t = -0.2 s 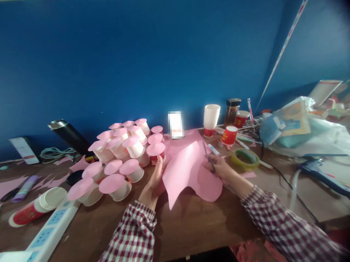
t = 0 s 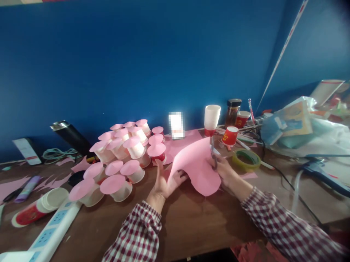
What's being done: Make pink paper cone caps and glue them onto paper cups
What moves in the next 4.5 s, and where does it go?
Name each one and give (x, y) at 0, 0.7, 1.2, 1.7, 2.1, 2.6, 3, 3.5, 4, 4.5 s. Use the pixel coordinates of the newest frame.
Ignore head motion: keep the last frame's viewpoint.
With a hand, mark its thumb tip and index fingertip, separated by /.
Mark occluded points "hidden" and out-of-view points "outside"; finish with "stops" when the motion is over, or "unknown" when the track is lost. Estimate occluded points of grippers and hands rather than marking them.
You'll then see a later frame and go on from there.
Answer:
black-handled scissors: (213, 155) (216, 160) (237, 200) (245, 208) (248, 210) (244, 210) (232, 204) (224, 196) (226, 195) (230, 200)
left hand: (158, 158)/(185, 157) (203, 174)/(198, 168) (194, 174)/(189, 167) (198, 178)/(192, 169) (198, 177)/(192, 169) (199, 178)/(192, 169) (200, 179)/(194, 171) (202, 180)/(195, 172) (203, 182)/(196, 172) (204, 183)/(197, 171)
right hand: (207, 158)/(205, 155) (209, 157)/(208, 154) (227, 205)/(222, 189) (239, 216)/(233, 207) (245, 213)/(241, 204) (243, 217)/(234, 203) (233, 204)/(232, 210) (225, 194)/(225, 201) (226, 194)/(226, 202) (226, 198)/(227, 203)

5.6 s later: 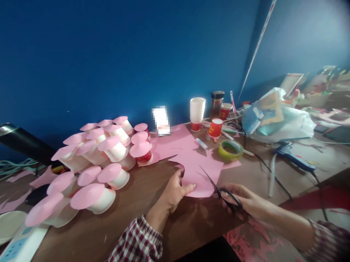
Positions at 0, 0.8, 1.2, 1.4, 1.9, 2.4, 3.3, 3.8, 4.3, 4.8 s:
pink paper sheet with cut edges: (199, 168) (207, 168) (214, 167) (213, 167) (211, 169) (214, 173) (221, 168) (221, 172) (216, 173) (218, 176)
left hand: (197, 185)/(191, 168) (196, 184)/(187, 166) (194, 179)/(184, 165) (194, 180)/(184, 166) (193, 180)/(183, 164) (195, 184)/(189, 167) (195, 184)/(187, 168) (193, 181)/(184, 165) (192, 180)/(184, 164) (196, 186)/(190, 166)
right hand: (220, 192)/(218, 198) (223, 197)/(216, 195) (224, 200)/(218, 199) (224, 197)/(218, 198) (226, 198)/(222, 202) (224, 194)/(226, 208) (223, 200)/(222, 203) (226, 200)/(225, 207) (223, 199)/(223, 210) (221, 197)/(214, 199)

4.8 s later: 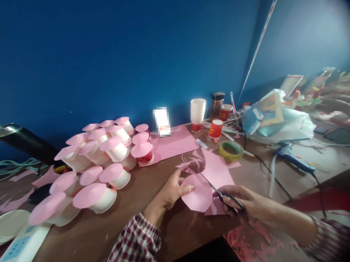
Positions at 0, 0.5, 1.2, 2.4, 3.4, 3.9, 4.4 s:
black-handled scissors: (221, 196) (217, 191) (210, 181) (238, 162) (163, 163) (164, 165) (159, 164)
pink paper sheet with cut edges: (218, 175) (214, 173) (262, 203) stops
pink paper circle: (197, 192) (194, 190) (183, 181) (152, 175) (147, 176) stops
thin pink paper scraps: (191, 162) (191, 162) (191, 162) (191, 162) (184, 168) hidden hidden
left hand: (196, 186)/(190, 166) (192, 185)/(188, 166) (182, 176)/(175, 162) (176, 171)/(172, 162) (164, 159)/(170, 158) (165, 159)/(170, 160) (161, 160)/(166, 161)
right hand: (221, 197)/(215, 199) (215, 194)/(211, 197) (206, 180)/(203, 182) (241, 170)/(235, 159) (183, 177)/(186, 159) unknown

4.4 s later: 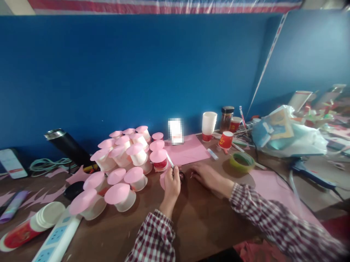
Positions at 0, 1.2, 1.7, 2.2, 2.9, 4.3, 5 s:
black-handled scissors: (175, 170) (178, 171) (178, 171) (180, 170) (194, 159) (195, 154) (200, 155)
pink paper circle: (164, 179) (164, 179) (164, 179) (164, 179) (175, 179) (187, 170) (182, 169)
left hand: (177, 166)/(181, 167) (178, 166)/(183, 168) (178, 167)/(183, 168) (180, 166)/(185, 165) (174, 179)/(165, 175) (182, 164)/(182, 165) (179, 162)/(179, 162)
right hand: (195, 174)/(193, 174) (231, 243)/(214, 225) unknown

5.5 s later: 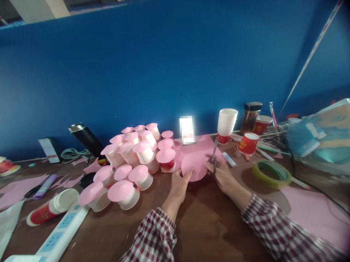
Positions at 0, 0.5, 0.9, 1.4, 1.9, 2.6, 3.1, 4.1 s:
black-handled scissors: (214, 160) (202, 171) stops
pink paper circle: (194, 166) (184, 162) stops
left hand: (193, 168)/(193, 166) (183, 164)/(184, 163) stops
right hand: (205, 162)/(205, 156) (197, 174)/(195, 171) (196, 176)/(196, 176) (196, 177)/(196, 176) (196, 177)/(193, 173) (196, 177)/(193, 171) (195, 177)/(192, 172) (196, 176)/(193, 174)

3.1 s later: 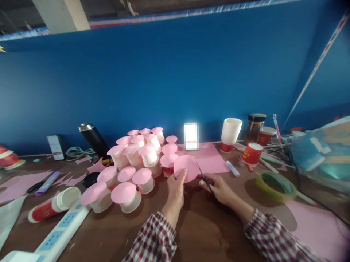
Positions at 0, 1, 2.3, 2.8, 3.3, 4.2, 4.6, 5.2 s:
left hand: (187, 168)/(187, 168) (188, 169)/(187, 168) (192, 170)/(190, 172) (194, 172)/(193, 174) (195, 172)/(192, 174) (193, 171)/(191, 173) (192, 171)/(189, 171) (191, 169)/(188, 172)

